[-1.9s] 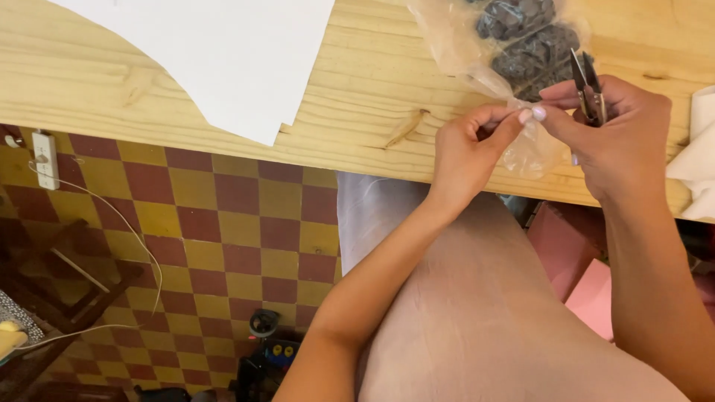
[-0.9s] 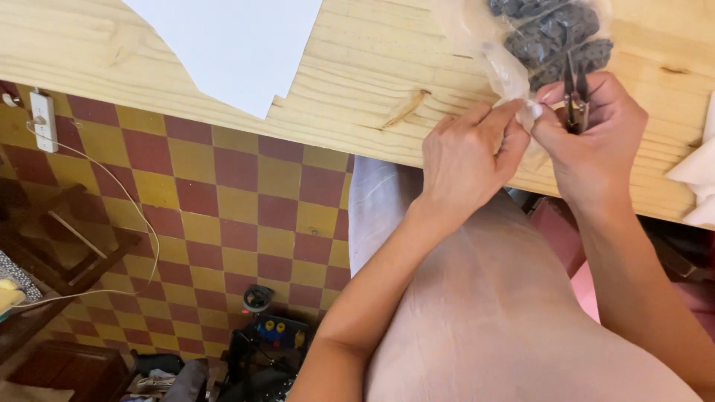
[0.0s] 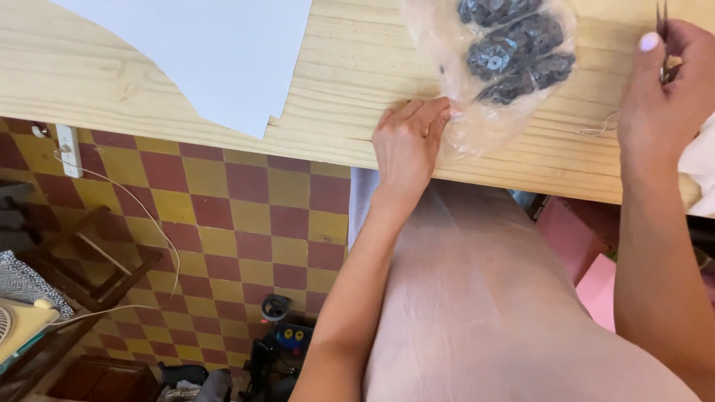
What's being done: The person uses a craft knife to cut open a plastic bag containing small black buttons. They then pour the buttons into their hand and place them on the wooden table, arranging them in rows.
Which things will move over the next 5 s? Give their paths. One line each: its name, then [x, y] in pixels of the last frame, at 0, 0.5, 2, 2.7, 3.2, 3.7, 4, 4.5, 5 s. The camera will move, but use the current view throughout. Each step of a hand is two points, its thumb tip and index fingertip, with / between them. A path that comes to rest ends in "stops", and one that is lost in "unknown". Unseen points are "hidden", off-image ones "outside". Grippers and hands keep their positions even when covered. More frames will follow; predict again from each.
clear plastic bag of black buttons: [503, 50] [501, 46] [482, 19] [504, 22] [515, 28] [508, 37] [514, 38] stops
metal thread snips: [664, 47] [642, 38] [646, 49] stops
left hand: [447, 109]/[447, 104] [448, 107]/[453, 103] [430, 101]/[427, 99] [446, 58]/[442, 48] [459, 66]/[464, 49] [477, 84]/[472, 60] [492, 90]/[489, 63] [496, 81]/[497, 63] [499, 80]/[495, 61]
right hand: [655, 35]/[658, 30] [637, 35]/[674, 0] [522, 81]/[543, 48] [552, 51]/[571, 24] [534, 74]/[581, 19] [520, 79]/[549, 74] [514, 79]/[541, 74] [505, 80]/[529, 64] [509, 81]/[532, 63]

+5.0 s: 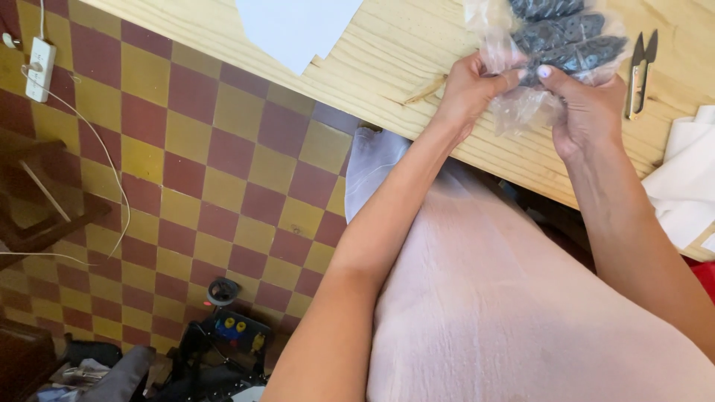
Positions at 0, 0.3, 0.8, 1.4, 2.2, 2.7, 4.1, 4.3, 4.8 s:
clear plastic bag of black buttons: [550, 36] [550, 35] [552, 24] [529, 13] [537, 9] [540, 6] stops
left hand: [523, 74]/[523, 59] [522, 73]/[521, 56] [518, 63]/[521, 45] [520, 63]/[517, 45] [519, 73]/[511, 53] [509, 73]/[514, 54] [516, 71]/[515, 59] [522, 71]/[514, 56] [517, 65]/[505, 55]
right hand: [537, 69]/[557, 59] [540, 67]/[566, 61] [546, 50]/[571, 47] [536, 50]/[567, 37] [546, 45]/[576, 26] [544, 51]/[578, 29] [550, 45]/[583, 21] [550, 43]/[582, 20] [552, 38]/[583, 22]

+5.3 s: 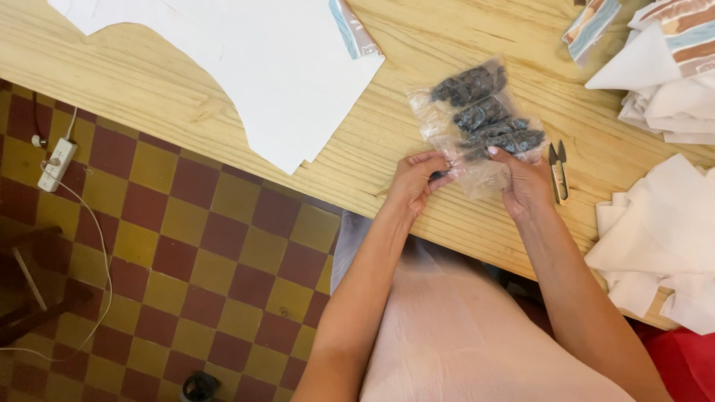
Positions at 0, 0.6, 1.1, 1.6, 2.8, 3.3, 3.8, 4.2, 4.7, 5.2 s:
clear plastic bag of black buttons: [478, 121] [479, 120] [498, 118] [506, 110] stops
left hand: [450, 164]/[447, 154] [445, 171]/[446, 158] [419, 160]/[439, 156] [429, 149]/[461, 135] outside outside outside outside outside outside
right hand: [485, 147]/[503, 136] [484, 149]/[502, 138] [528, 150]/[543, 144] [557, 151]/[578, 123] outside outside outside outside outside outside

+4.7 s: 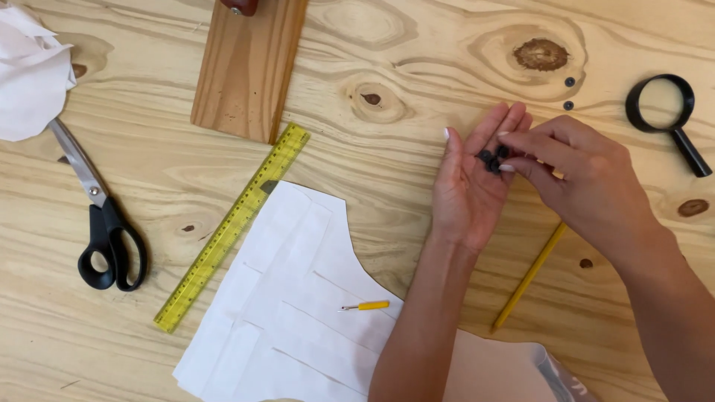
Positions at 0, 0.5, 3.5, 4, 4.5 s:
small black button: hidden hidden [556, 58] [529, 87] [529, 87]
left hand: [450, 127]/[506, 105] [457, 130]/[508, 110] [624, 209]/[578, 229] [625, 214]/[580, 223] [542, 137]/[576, 160]
right hand: [510, 160]/[506, 139] [511, 157]/[507, 150] [560, 53]/[565, 56] [571, 56]/[554, 56] [561, 47]/[552, 41]

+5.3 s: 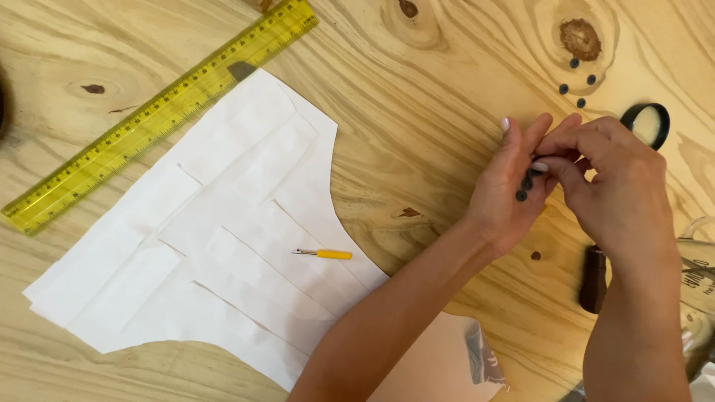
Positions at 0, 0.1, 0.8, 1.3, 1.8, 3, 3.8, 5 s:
small black button: [535, 170] [546, 160] [543, 76] stops
small black button: hidden hidden hidden [529, 182] [555, 120] [576, 61] stops
small black button: hidden hidden hidden hidden hidden [514, 184] outside outside
left hand: [505, 118]/[551, 114] [505, 124]/[563, 118] [500, 117]/[585, 132] [493, 119]/[575, 124] [483, 115]/[558, 111] [491, 113]/[561, 108] [475, 113]/[553, 103] [446, 99]/[529, 76]
right hand: [551, 157]/[543, 148] [561, 148]/[561, 141] [563, 70]/[558, 66] [554, 178]/[541, 164] [558, 112]/[565, 102] [535, 175]/[525, 168] outside [503, 185]/[498, 178]

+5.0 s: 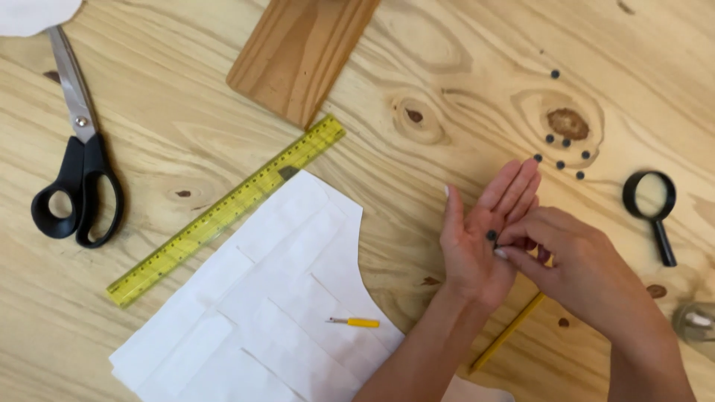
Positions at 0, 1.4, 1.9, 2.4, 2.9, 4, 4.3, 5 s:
small black button: [496, 248] [549, 75] [549, 75] [549, 75] [549, 75] hidden hidden hidden
small black button: [492, 236] [478, 227] [485, 210] [510, 58] [546, 64] hidden hidden hidden
left hand: [449, 185]/[519, 161] [437, 177]/[508, 155] [454, 183]/[505, 158] [458, 183]/[506, 160] [506, 201]/[557, 203] outside outside outside
right hand: [512, 252]/[507, 246] [493, 229]/[492, 221] [500, 207]/[495, 205] [514, 62]/[522, 57] [546, 330]/[544, 328] outside outside outside

